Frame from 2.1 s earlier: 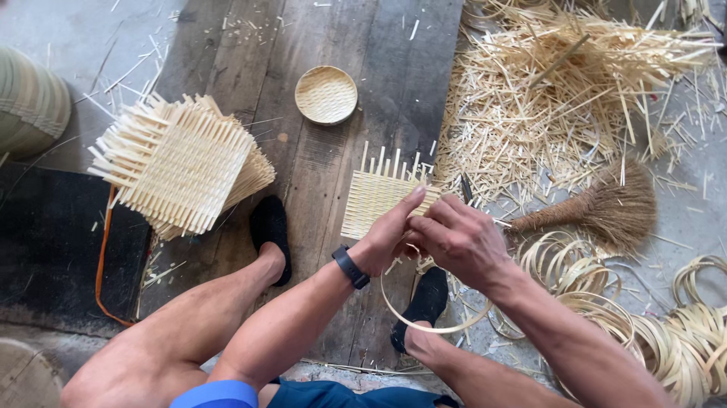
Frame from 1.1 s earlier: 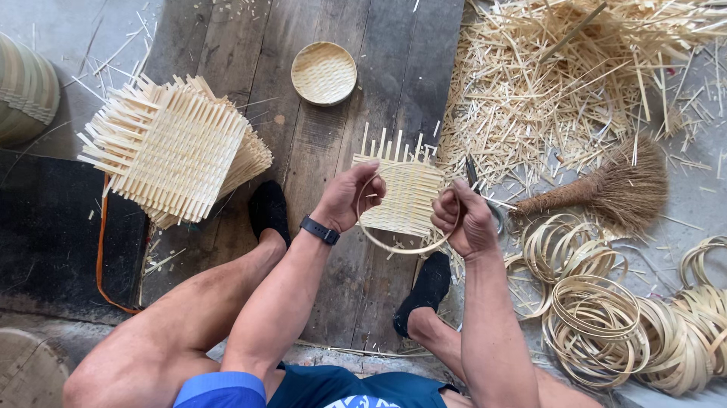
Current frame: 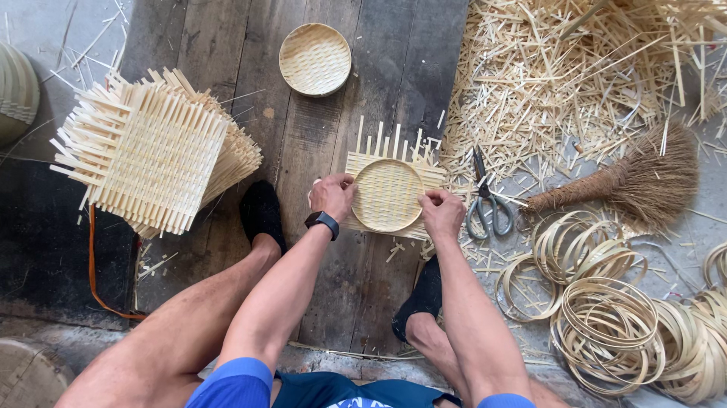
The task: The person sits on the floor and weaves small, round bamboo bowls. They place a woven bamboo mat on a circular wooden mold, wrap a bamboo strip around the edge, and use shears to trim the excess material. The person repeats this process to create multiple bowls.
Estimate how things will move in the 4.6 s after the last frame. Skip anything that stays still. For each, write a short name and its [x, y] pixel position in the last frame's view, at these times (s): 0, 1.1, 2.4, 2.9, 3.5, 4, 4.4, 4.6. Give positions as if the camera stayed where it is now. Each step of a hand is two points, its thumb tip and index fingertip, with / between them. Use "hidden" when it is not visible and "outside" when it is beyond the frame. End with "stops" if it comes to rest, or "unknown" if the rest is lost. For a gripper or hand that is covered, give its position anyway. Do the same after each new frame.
left hand: [355, 184]/[350, 179] [353, 184]/[348, 182] [395, 160]/[394, 155] [393, 157]/[390, 155] [387, 156]/[386, 156] [389, 152]/[386, 153] [388, 153]/[384, 155] [385, 151]/[373, 140]
right hand: [422, 197]/[427, 196] [422, 195]/[428, 193] [389, 226]/[392, 222] [383, 224]/[377, 238] [397, 170]/[400, 164] [404, 153]/[404, 159] [408, 152]/[406, 168] [396, 137]/[394, 144]

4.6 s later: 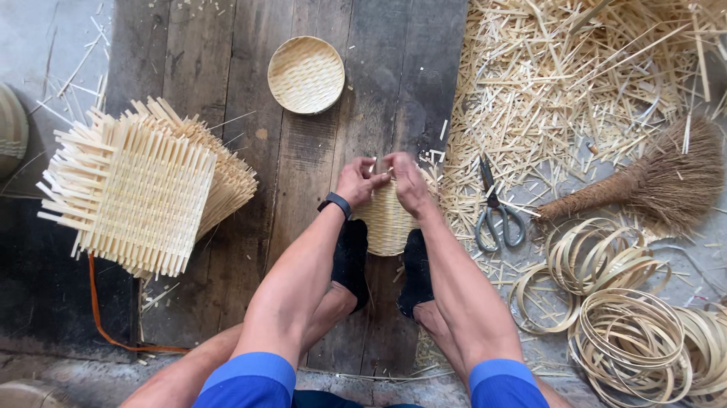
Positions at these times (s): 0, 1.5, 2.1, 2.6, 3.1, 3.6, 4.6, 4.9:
round wooden mold: hidden hidden hidden [387, 249] [373, 253] [391, 223] [399, 219] [401, 220]
metal shears: [493, 206] [493, 206] [493, 206] [493, 206] [493, 206] [493, 206] [468, 242] [443, 224]
left hand: [383, 174]/[371, 162] [348, 196]/[343, 200] [346, 201]/[345, 207] [322, 212]/[319, 209] [320, 224]/[319, 221] [325, 216]/[323, 212] [419, 238]/[378, 199] [416, 241]/[381, 200]
right hand: [393, 162]/[392, 166] [358, 180]/[373, 183] [378, 199]/[389, 190] [381, 277]/[380, 270] [423, 262]/[431, 238] [379, 242]/[403, 203] [457, 257]/[477, 252] [444, 242]/[463, 234]

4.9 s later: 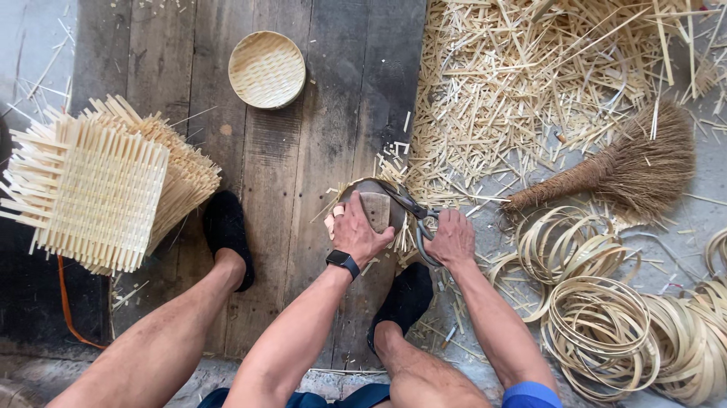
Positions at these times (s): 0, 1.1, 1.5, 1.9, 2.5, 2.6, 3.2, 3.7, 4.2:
metal shears: [418, 213] [422, 212] [436, 215] [427, 215] [427, 236] [429, 235] [428, 219] stops
left hand: [389, 231]/[353, 189] [380, 237]/[377, 189] [386, 237]/[360, 198] [378, 239]/[368, 197] [384, 235]/[365, 199] [384, 235]/[365, 199] [380, 244]/[358, 196] [377, 246]/[359, 195] [380, 240]/[350, 192]
right hand: [423, 231]/[443, 222] [427, 231]/[449, 225] [437, 233]/[458, 225] [433, 228]/[450, 226] [425, 249]/[442, 250] [428, 247]/[444, 250] [441, 233]/[452, 228] stops

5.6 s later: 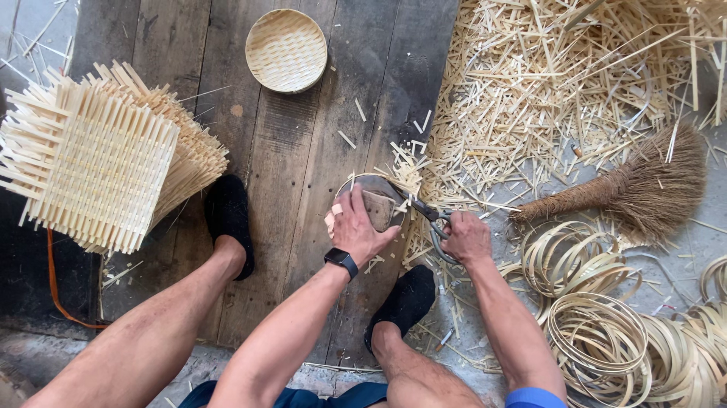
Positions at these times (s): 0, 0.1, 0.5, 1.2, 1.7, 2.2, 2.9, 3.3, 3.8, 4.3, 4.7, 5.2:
round wooden mold: [374, 206] [374, 207] [377, 209] [379, 216] [382, 217] [379, 216] [384, 227] [383, 226] [380, 229] [381, 227] [381, 227] [383, 221]
metal shears: [428, 212] [427, 212] [429, 216] [435, 215] [432, 217] [451, 206] stops
left hand: [390, 231]/[359, 185] [393, 229]/[355, 184] [387, 234]/[370, 183] [371, 247]/[392, 194] [387, 251]/[382, 193] [380, 190]/[367, 173] [389, 190]/[385, 186] [357, 202]/[352, 200] [353, 210]/[348, 207] [359, 241]/[358, 250] [361, 243]/[363, 249] [369, 245]/[370, 248]
right hand: [443, 226]/[455, 225] [435, 229]/[454, 224] [446, 232]/[454, 231] [448, 229]/[461, 228] [436, 231]/[456, 232] [447, 227]/[474, 217] [413, 213]/[414, 215] [412, 232]/[412, 232] [414, 230]/[412, 233] [407, 246]/[403, 248] [405, 248]/[402, 246] [399, 249]/[397, 247]

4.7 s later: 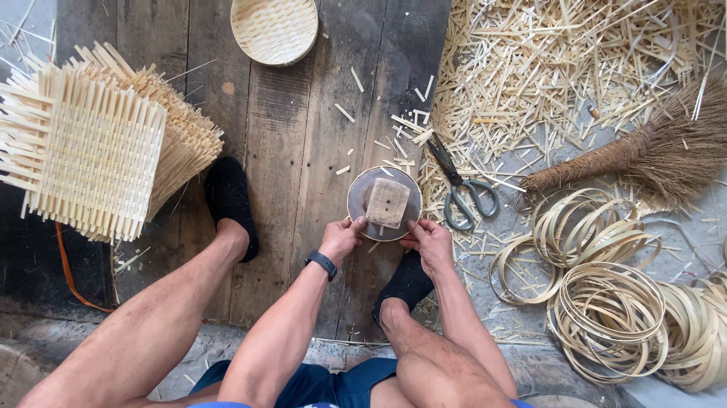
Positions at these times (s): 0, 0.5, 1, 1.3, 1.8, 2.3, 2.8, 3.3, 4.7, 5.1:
woven bamboo mat (shaped into a bowl): hidden hidden [385, 192] hidden hidden hidden [377, 201] [355, 194] [275, 7] [280, 10]
round wooden mold: [385, 203] [387, 197] [403, 203] [409, 201] [408, 199] [399, 202] [411, 217] [439, 221] [426, 229] [425, 231]
left hand: [365, 220]/[368, 226] [373, 221]/[375, 225] [384, 218]/[373, 198] [398, 182]/[395, 183] [397, 177]/[391, 183] [390, 171]/[381, 185] [363, 171]/[362, 172] [333, 161]/[326, 156] [277, 56]/[285, 52] [276, 57]/[285, 55]
right hand: [410, 224]/[407, 222] [403, 225]/[402, 223] [406, 216]/[411, 204] [399, 215]/[404, 204] [398, 215]/[402, 206] [383, 221]/[405, 211] [418, 236]/[423, 210] [460, 241]/[445, 216] [444, 250]/[436, 228] [443, 252]/[436, 228]

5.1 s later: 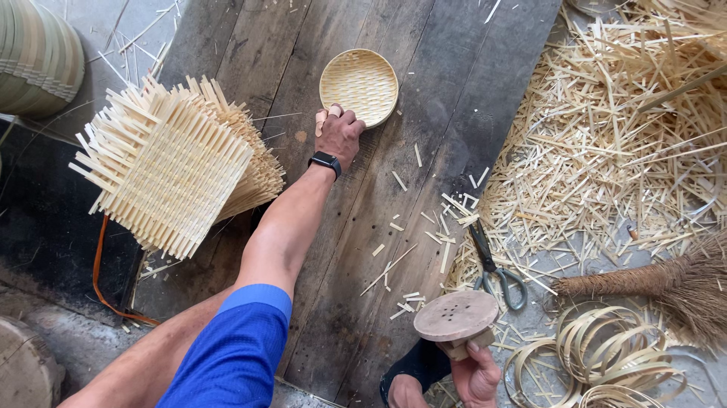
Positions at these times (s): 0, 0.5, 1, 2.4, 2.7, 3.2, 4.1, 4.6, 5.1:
round wooden mold: [457, 318] [453, 319] [412, 268] hidden hidden hidden hidden hidden hidden
woven bamboo mat: [173, 170] [173, 170] [173, 170] [421, 264] stops
bamboo strip ring: hidden hidden hidden hidden hidden hidden [640, 310] [492, 388] [455, 407]
left hand: [352, 131]/[360, 130] [360, 131]/[365, 123] [384, 250]/[386, 247] [395, 304]/[391, 276] [375, 255]/[369, 252] [377, 255]/[371, 251] [413, 265]/[413, 254] [484, 324]/[491, 323] [464, 289]/[467, 331]
right hand: [474, 347]/[466, 317] [472, 346]/[463, 315] [455, 292]/[428, 273] [445, 290]/[447, 278] [440, 289]/[442, 279] [447, 287]/[448, 280] [580, 325]/[583, 327] [516, 376]/[543, 369] [463, 348]/[468, 339]

